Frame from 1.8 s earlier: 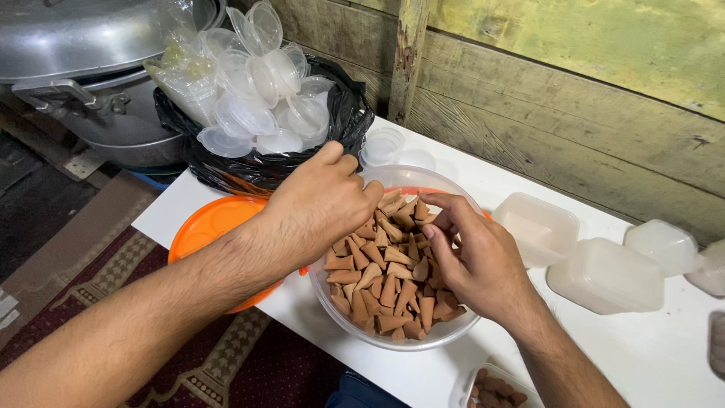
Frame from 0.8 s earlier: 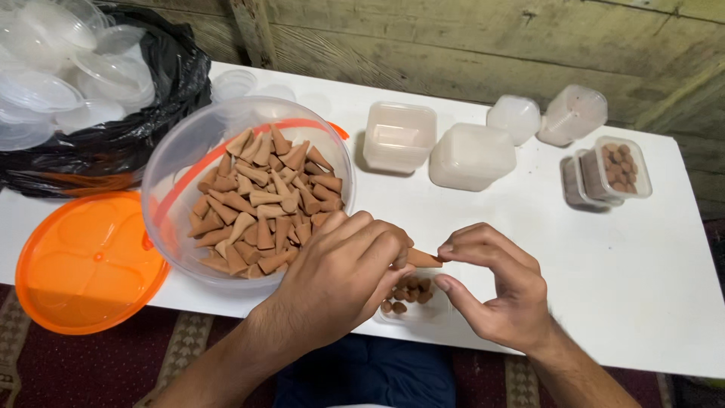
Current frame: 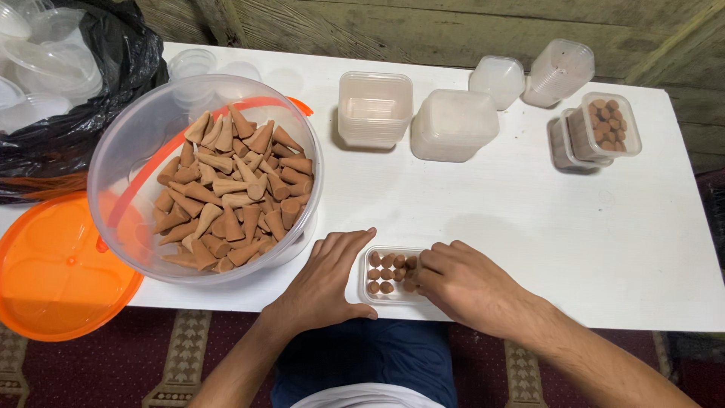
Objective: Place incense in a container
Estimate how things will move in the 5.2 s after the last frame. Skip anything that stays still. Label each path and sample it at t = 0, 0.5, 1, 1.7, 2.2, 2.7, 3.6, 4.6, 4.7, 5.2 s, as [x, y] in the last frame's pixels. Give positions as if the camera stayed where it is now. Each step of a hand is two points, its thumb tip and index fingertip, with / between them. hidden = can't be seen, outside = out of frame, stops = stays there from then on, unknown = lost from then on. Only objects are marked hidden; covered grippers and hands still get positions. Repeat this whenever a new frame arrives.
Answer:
left hand: [376, 321]/[375, 232] [383, 303]/[380, 239] [378, 298]/[380, 235] stops
right hand: [421, 284]/[414, 284] [412, 288]/[404, 287] [401, 291]/[405, 287] [400, 289]/[403, 295] [400, 286]/[407, 292] [401, 285]/[406, 289] stops

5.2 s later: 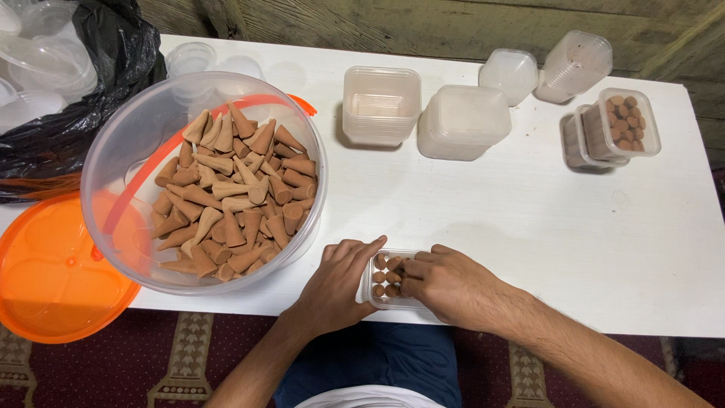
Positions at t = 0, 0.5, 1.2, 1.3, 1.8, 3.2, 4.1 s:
brown incense cone: hidden hidden hidden hidden hidden [148, 189] [442, 291]
left hand: [386, 302]/[384, 238] [378, 340]/[378, 247] [142, 299]/[144, 257] [107, 225]/[118, 196] [178, 175]/[198, 149] [193, 195]/[181, 69] [384, 328]/[409, 242]
right hand: [411, 291]/[413, 293] [420, 280]/[419, 279] [278, 123]/[262, 111] [261, 110]/[242, 90] [235, 138]/[212, 113] [203, 181]/[191, 182] [453, 293]/[446, 295]

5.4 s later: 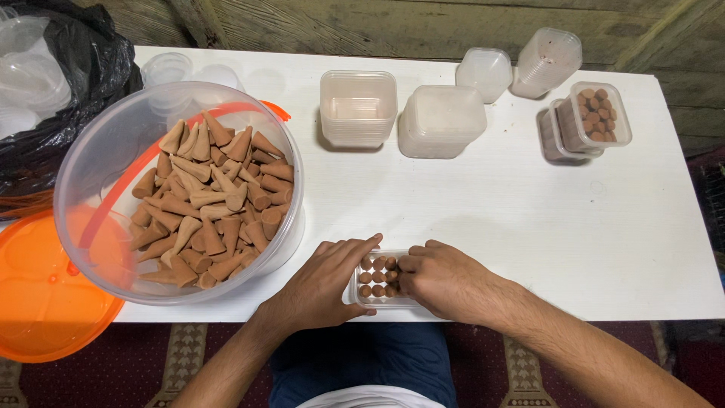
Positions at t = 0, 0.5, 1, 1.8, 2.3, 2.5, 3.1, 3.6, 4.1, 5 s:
left hand: [368, 311]/[382, 235] [368, 312]/[382, 235] [367, 309]/[382, 236] [365, 347]/[371, 261] [218, 349]/[219, 307] [119, 235]/[139, 206] [188, 219]/[187, 206] [193, 181]/[200, 170] [258, 147]/[243, 131] [300, 260]/[308, 255]
right hand: [407, 289]/[407, 288] [412, 296]/[410, 294] [409, 295]/[406, 296] [416, 281]/[415, 274] [282, 191]/[273, 181] [243, 146]/[224, 127] [220, 131]/[185, 114] [255, 91]/[234, 26] [252, 89]/[240, 25] [361, 193]/[340, 182]

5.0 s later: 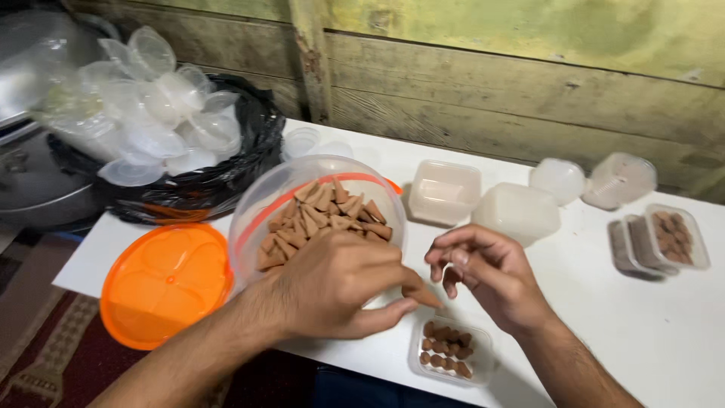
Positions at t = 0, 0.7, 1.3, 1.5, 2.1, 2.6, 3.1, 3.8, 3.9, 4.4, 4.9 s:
brown incense cone: [423, 296] [499, 385] [495, 334] [495, 335] [476, 337] stops
left hand: [419, 299]/[428, 296] [496, 358]/[505, 365] [444, 380]/[450, 302] [441, 388]/[447, 303] [439, 379]/[445, 305] stops
right hand: [454, 258]/[437, 246] [507, 373]/[489, 358] [519, 344]/[496, 328] [503, 342]/[491, 322] [496, 343]/[483, 339] [489, 346]/[483, 348] [490, 343]/[483, 345] [488, 343]/[480, 342] [488, 342]/[480, 342] [484, 337]/[486, 338] [484, 337]/[486, 339]

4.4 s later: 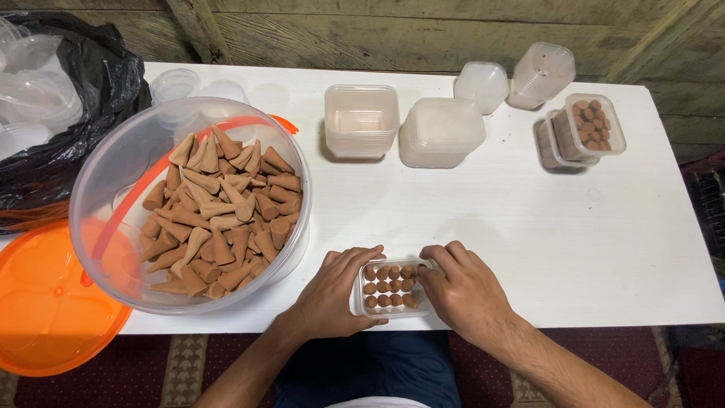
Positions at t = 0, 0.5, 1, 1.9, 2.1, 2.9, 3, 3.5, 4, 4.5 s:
left hand: [386, 324]/[382, 250] [386, 324]/[382, 249] [386, 324]/[381, 249] [385, 325]/[382, 249] [385, 325]/[382, 249] [381, 331]/[379, 251] [378, 334]/[377, 253] [319, 377]/[348, 316] [113, 193]/[119, 176] [180, 133]/[163, 142]
right hand: [424, 273]/[426, 274] [424, 273]/[426, 274] [421, 277]/[425, 283] [422, 275]/[424, 275] [420, 274]/[425, 278] [421, 278]/[423, 263] [419, 275]/[420, 257] [318, 223]/[315, 211] [198, 143]/[181, 141] [205, 153]/[189, 146]

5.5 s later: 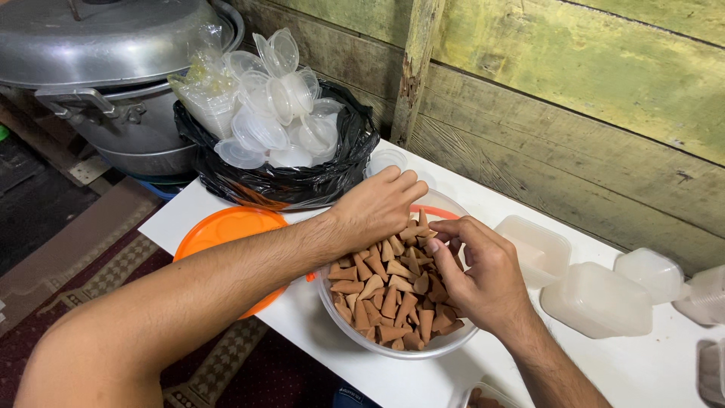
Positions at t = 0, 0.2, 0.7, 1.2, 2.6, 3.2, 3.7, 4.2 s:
left hand: [400, 216]/[392, 211] [401, 218]/[393, 214] [395, 207]/[389, 216] [393, 224]/[387, 225] [403, 250]/[411, 244] [531, 389]/[544, 398] outside/[517, 385] outside/[497, 384]
right hand: [435, 241]/[431, 228] [434, 241]/[431, 228] [471, 230]/[485, 190] [467, 230]/[482, 190] [482, 268]/[484, 245] outside outside outside

